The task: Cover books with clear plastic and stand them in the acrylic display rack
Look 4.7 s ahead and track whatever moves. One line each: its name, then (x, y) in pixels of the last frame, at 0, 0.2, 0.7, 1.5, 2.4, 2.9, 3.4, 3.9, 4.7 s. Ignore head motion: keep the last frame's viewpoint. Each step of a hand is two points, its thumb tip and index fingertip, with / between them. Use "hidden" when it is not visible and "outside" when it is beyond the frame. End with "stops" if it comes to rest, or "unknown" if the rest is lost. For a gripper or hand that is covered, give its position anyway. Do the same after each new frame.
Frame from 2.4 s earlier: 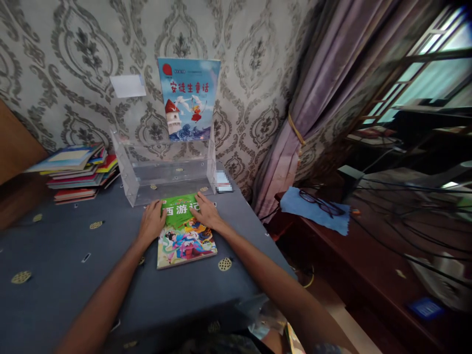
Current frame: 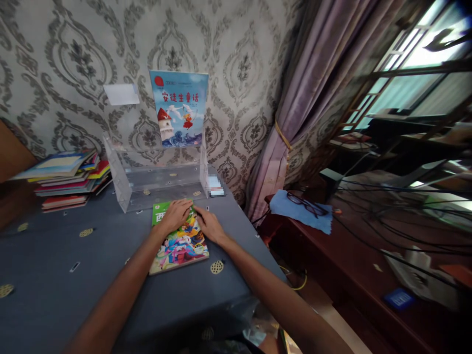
left hand: (188, 209)/(194, 205) (190, 211)/(196, 209) (191, 215)/(198, 210) (194, 229)/(201, 224) (194, 252)/(205, 245) (193, 270)/(204, 257) (184, 281)/(197, 261) (158, 291)/(172, 266) (156, 253)/(159, 238)
right hand: (197, 217)/(190, 207) (199, 227)/(191, 218) (199, 232)/(190, 222) (203, 250)/(195, 237) (207, 262)/(197, 251) (210, 269)/(199, 254) (211, 271)/(198, 255) (212, 270)/(199, 256) (194, 244)/(189, 233)

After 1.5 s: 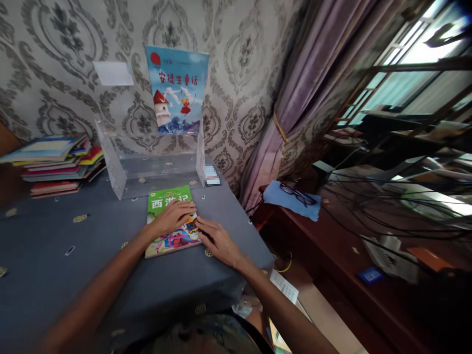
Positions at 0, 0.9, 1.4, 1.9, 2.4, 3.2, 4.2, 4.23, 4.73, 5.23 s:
green Journey to the West book: (173, 218) (172, 215) (172, 215) (172, 216) (172, 217) (172, 218) (172, 221) (173, 222) (175, 219) (176, 208)
left hand: (190, 215)/(197, 210) (190, 236)/(201, 229) (189, 252)/(200, 241) (180, 262)/(193, 244) (156, 271)/(169, 249) (153, 237)/(156, 224) (152, 198)/(151, 196) (153, 199)/(152, 197) (153, 193)/(153, 195) (154, 177)/(158, 181)
right hand: (199, 234)/(191, 222) (203, 245)/(193, 235) (206, 251)/(195, 238) (207, 253)/(195, 239) (207, 252)/(195, 240) (191, 228)/(186, 219) (186, 196)/(183, 189) (186, 196)/(183, 189) (187, 191)/(183, 180) (199, 181)/(195, 168)

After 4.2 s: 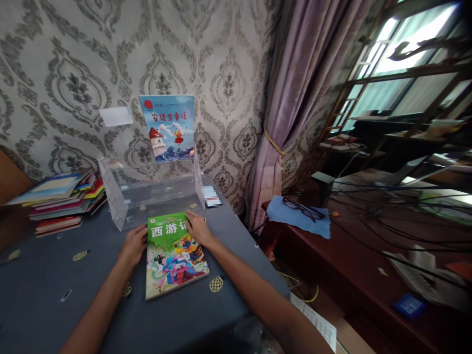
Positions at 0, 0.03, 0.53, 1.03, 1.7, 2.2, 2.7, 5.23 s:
green Journey to the West book: (173, 252) (174, 252) (175, 249) (175, 238) (174, 248) (168, 231) (171, 233) (173, 139)
left hand: (152, 227)/(151, 225) (152, 228)/(151, 227) (152, 223)/(152, 225) (151, 207)/(156, 210) (148, 217)/(159, 211) unknown
right hand: (186, 222)/(183, 215) (187, 222)/(183, 215) (186, 218)/(183, 205) (195, 207)/(192, 194) (189, 209)/(188, 195) (191, 205)/(188, 193) (200, 221)/(194, 224) (197, 133)/(192, 131)

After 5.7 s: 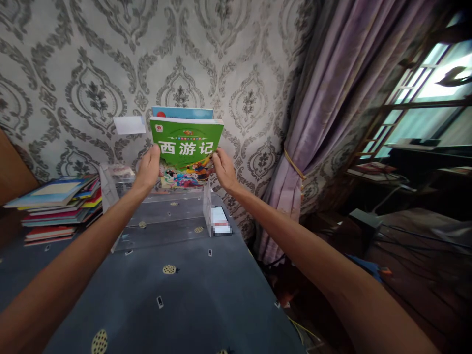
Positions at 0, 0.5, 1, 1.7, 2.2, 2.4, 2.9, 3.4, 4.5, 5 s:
green Journey to the West book: (185, 155) (183, 165) stops
left hand: (156, 142)/(165, 156) (157, 150)/(167, 160) (160, 158)/(165, 168) (162, 163)/(164, 171) unknown
right hand: (213, 151)/(206, 151) (206, 159)/(202, 161) (208, 163)/(203, 163) (207, 165)/(202, 159) (207, 166)/(202, 166) (207, 166)/(203, 166) (208, 167)/(203, 166) (210, 172)/(206, 168) (174, 262)/(168, 255) (174, 266)/(167, 259)

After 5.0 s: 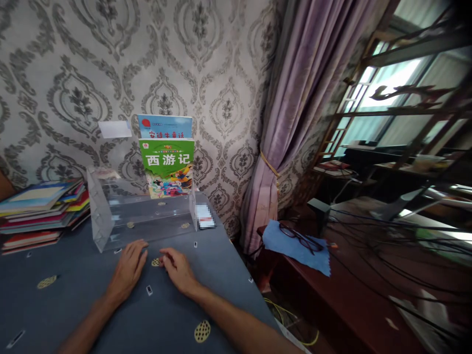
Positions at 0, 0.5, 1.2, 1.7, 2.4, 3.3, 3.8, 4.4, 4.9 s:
left hand: (146, 253)/(150, 246) (146, 251)/(149, 246) (150, 253)/(153, 251) (150, 253)/(152, 251) (152, 255)/(151, 256) stops
right hand: (163, 257)/(157, 252) (181, 238)/(178, 235) (185, 238)/(181, 233) (185, 238)/(181, 233) (186, 240)/(181, 235) stops

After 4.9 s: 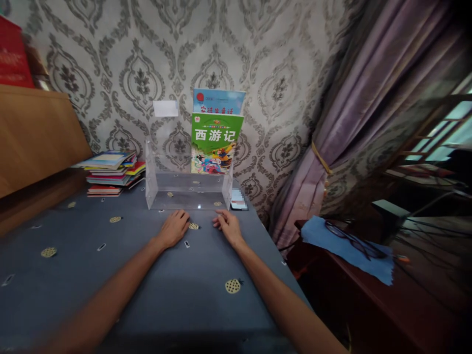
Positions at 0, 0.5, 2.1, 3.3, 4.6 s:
blue book with cream panel: (103, 160) (103, 160) (101, 175) (102, 222) (168, 239)
left hand: (188, 222)/(189, 222) (147, 203)/(147, 207) (101, 191)/(108, 185) (118, 207)/(116, 202) (180, 235)/(187, 223)
right hand: (218, 216)/(213, 212) (217, 215)/(213, 212) (216, 216)/(212, 214) (215, 217)/(211, 215) (211, 221)/(205, 218)

